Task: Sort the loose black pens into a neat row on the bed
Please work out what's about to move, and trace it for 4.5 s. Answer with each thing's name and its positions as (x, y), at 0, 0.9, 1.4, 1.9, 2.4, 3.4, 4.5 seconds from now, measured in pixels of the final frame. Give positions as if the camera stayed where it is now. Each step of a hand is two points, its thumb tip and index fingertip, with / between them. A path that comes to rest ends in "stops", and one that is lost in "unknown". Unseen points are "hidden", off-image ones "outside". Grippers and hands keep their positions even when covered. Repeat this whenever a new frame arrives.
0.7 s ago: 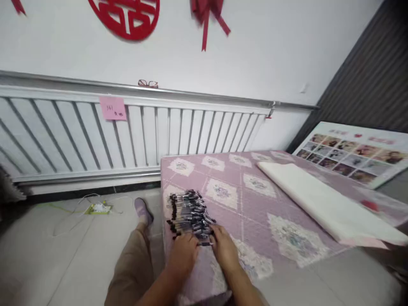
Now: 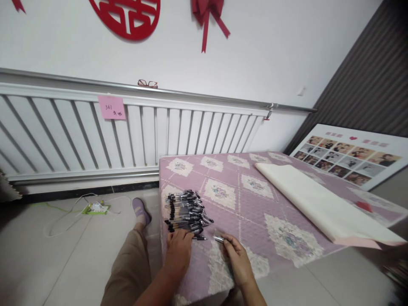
black gel pen: (190, 238) (196, 247) (199, 249) (209, 254) (244, 227) (239, 223) (239, 223)
left hand: (188, 238)/(194, 235) (195, 245)/(198, 245) (195, 248)/(199, 248) (202, 264)/(208, 248) (198, 251)/(203, 250) (192, 242)/(196, 237) (189, 245)/(192, 245)
right hand: (224, 239)/(220, 236) (211, 246)/(208, 244) (213, 250)/(210, 249) (219, 245)/(216, 241) (257, 224)/(257, 221) (216, 231)/(218, 227) (209, 246)/(203, 238)

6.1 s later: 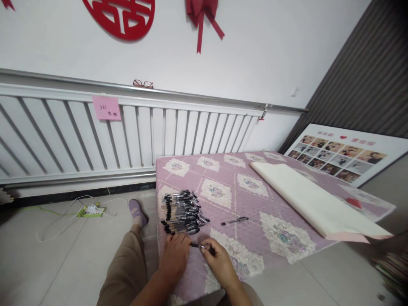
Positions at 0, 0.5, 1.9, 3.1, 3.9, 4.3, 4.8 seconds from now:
black gel pen: (186, 244) (187, 245) (186, 247) (178, 241) (178, 239) (182, 241) (192, 246)
left hand: (188, 244)/(192, 243) (189, 246)/(193, 246) (190, 248)/(193, 248) (183, 240)/(188, 235) (184, 240)/(189, 236) (185, 243)/(190, 240) (190, 247)/(194, 245)
right hand: (202, 248)/(201, 246) (202, 248)/(200, 249) (200, 247)/(200, 251) (198, 236)/(200, 227) (198, 241)/(197, 238) (212, 240)/(210, 236) (201, 248)/(198, 245)

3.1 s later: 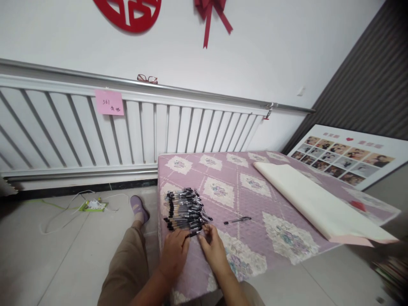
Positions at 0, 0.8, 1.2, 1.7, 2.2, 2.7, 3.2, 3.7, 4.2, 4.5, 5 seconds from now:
black gel pen: (182, 239) (182, 237) (186, 240) (195, 245) (200, 242) (199, 244) (224, 233) (243, 224) stops
left hand: (187, 238)/(192, 234) (188, 238)/(192, 234) (188, 241)/(193, 238) (193, 246)/(197, 243) (192, 242)/(196, 242) (191, 244)/(194, 246) (192, 246)/(196, 238) (192, 244)/(196, 242) (189, 240)/(193, 236) (190, 242)/(194, 234) (188, 241)/(194, 237)
right hand: (201, 235)/(204, 226) (201, 239)/(200, 236) (216, 239)/(213, 235) (205, 247)/(201, 244) (212, 240)/(209, 235) (210, 243)/(206, 241) unknown

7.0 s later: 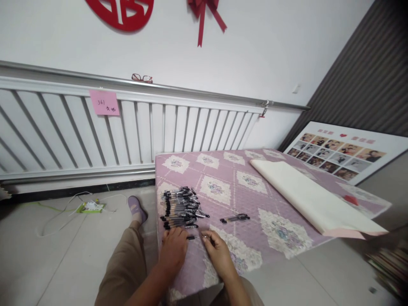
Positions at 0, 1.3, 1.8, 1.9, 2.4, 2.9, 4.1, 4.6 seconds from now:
black gel pen: (182, 238) (184, 241) (184, 240) (184, 240) (184, 239) (196, 236) stops
left hand: (185, 238)/(189, 237) (187, 242)/(191, 240) (188, 241)/(191, 240) (187, 240)/(191, 239) (188, 241)/(191, 240) (199, 238)/(202, 238) stops
right hand: (204, 237)/(200, 234) (197, 240)/(197, 245) (198, 241)/(197, 246) (197, 241)/(197, 243) (197, 241)/(197, 244) (211, 233)/(209, 242) (209, 235)/(207, 232) (207, 235)/(205, 237)

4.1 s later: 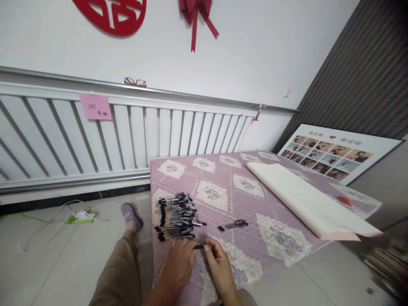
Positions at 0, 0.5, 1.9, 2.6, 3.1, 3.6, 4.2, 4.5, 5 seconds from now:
black gel pen: (191, 247) (189, 248) (188, 243) (197, 247) (205, 247) (205, 249) (239, 232) (236, 232) (238, 229)
left hand: (193, 249)/(199, 247) (194, 250)/(199, 248) (188, 245)/(195, 240) (193, 250)/(198, 242) (195, 251)/(198, 251) (194, 254)/(198, 252) (199, 252)/(202, 249) (199, 251)/(202, 249) (184, 244)/(188, 234)
right hand: (206, 246)/(204, 242) (204, 246)/(202, 248) (220, 245)/(216, 240) (210, 245)/(206, 240) (214, 245)/(210, 239) (214, 246)/(210, 240) (250, 225)/(251, 224) (247, 225)/(249, 224) (231, 226)/(230, 223)

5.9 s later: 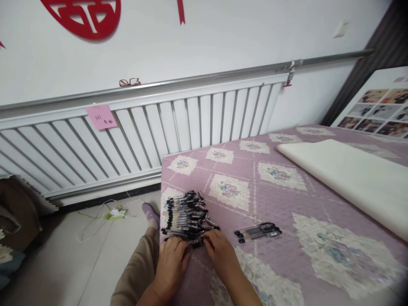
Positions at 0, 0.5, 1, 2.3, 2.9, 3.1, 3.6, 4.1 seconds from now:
black gel pen: (182, 243) (186, 255) (185, 256) (192, 264) stops
left hand: (187, 252)/(190, 247) (190, 258)/(192, 257) (191, 259)/(194, 256) (200, 266)/(202, 267) stops
right hand: (208, 239)/(203, 239) (206, 236)/(200, 235) (212, 240)/(208, 242) (219, 263)/(215, 260) (216, 266)/(211, 265) (216, 266)/(212, 267) (216, 267)/(210, 265) (213, 264)/(211, 266)

